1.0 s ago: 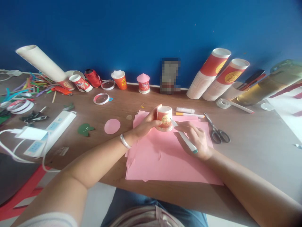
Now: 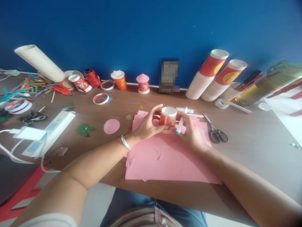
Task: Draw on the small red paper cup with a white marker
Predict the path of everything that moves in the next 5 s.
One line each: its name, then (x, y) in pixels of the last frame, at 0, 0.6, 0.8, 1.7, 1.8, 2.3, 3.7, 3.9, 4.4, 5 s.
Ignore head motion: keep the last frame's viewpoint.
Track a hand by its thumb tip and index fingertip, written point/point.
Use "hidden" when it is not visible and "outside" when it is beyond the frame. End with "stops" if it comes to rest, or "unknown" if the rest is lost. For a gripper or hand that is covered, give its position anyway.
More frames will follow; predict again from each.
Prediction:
small red paper cup with gold emblem: (168, 119) (169, 119) (168, 118) (166, 117) (166, 118) (165, 116) (162, 118) stops
white marker with teal end: (180, 125) (185, 124) (185, 125) (183, 123) (182, 124) (184, 125) (193, 133) (186, 143) stops
left hand: (169, 128)/(163, 106) (170, 128)/(169, 112) (170, 127)/(168, 111) (172, 130)/(166, 113) (172, 131)/(166, 112) (167, 121)/(166, 111) (174, 128)/(168, 119) (173, 128)/(166, 119) (168, 124)/(166, 120) (164, 122)/(164, 120)
right hand: (170, 129)/(175, 113) (178, 121)/(177, 115) (176, 122)/(177, 116) (173, 125)/(175, 114) (173, 125)/(174, 115) (172, 127)/(174, 117) (183, 127)/(177, 118) (177, 138)/(171, 128) (178, 137)/(171, 133) (177, 137)/(174, 135)

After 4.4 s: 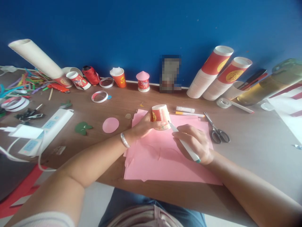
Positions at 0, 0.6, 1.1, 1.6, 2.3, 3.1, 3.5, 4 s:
small red paper cup with gold emblem: (161, 117) (162, 116) (164, 121) stops
left hand: (169, 124)/(166, 120) (164, 121)/(164, 119) (170, 130)/(165, 120) stops

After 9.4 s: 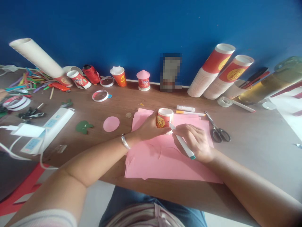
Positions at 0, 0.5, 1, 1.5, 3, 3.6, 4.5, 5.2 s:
white marker with teal end: (183, 143) (185, 139) (183, 124) (186, 125) (185, 127) (186, 126) (183, 127) (186, 117)
right hand: (177, 133)/(172, 132) (182, 134)/(172, 130) (172, 128)/(174, 119) (177, 126)/(176, 121) (175, 127)/(174, 124) (177, 127)/(175, 124) (174, 128)/(173, 125) (181, 116)/(179, 114)

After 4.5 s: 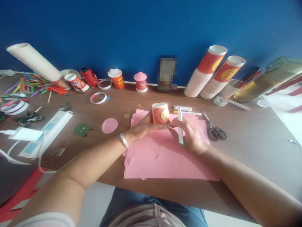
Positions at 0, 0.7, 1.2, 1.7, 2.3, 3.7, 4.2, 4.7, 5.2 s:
small red paper cup with gold emblem: (161, 115) (166, 121) (166, 120) (169, 128) (166, 129) stops
white marker with teal end: (180, 127) (184, 119) (193, 126) (186, 128) (186, 126) (184, 115) (183, 118) (175, 118) (176, 115)
left hand: (168, 127)/(169, 118) (174, 136)/(176, 117) (173, 136)/(172, 115) (173, 142)/(174, 121) (166, 145)/(166, 115) (163, 111)/(164, 110) (166, 112)/(167, 114) (165, 116)/(165, 116) (161, 115)/(165, 114)
right hand: (171, 128)/(170, 124) (178, 116)/(176, 114) (182, 117)/(181, 116) (177, 124)/(175, 116) (179, 125)/(174, 115) (182, 115)/(179, 114) (179, 116)/(177, 116) (179, 118)/(175, 116) (180, 87)/(170, 81)

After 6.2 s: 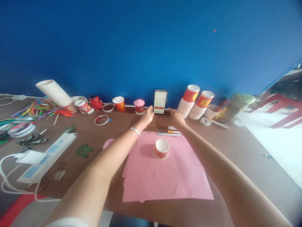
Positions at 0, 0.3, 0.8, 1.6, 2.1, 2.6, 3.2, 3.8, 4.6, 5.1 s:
pink paper circle: (108, 144) (108, 144) (108, 144) (108, 144) (108, 144) (120, 138) (144, 139) hidden hidden hidden
white glue stick: (172, 128) (172, 128) (172, 128) (172, 128) (172, 128) (172, 128) (172, 128) (169, 122) (171, 123) (166, 125)
left hand: (153, 112)/(155, 104) (155, 114)/(158, 104) (160, 113)/(161, 104) (140, 146)/(146, 135) (118, 151)/(119, 136) (118, 142)/(123, 133) (142, 141)/(150, 131) (166, 126)/(164, 119) (167, 127)/(165, 123) (166, 126)/(164, 125)

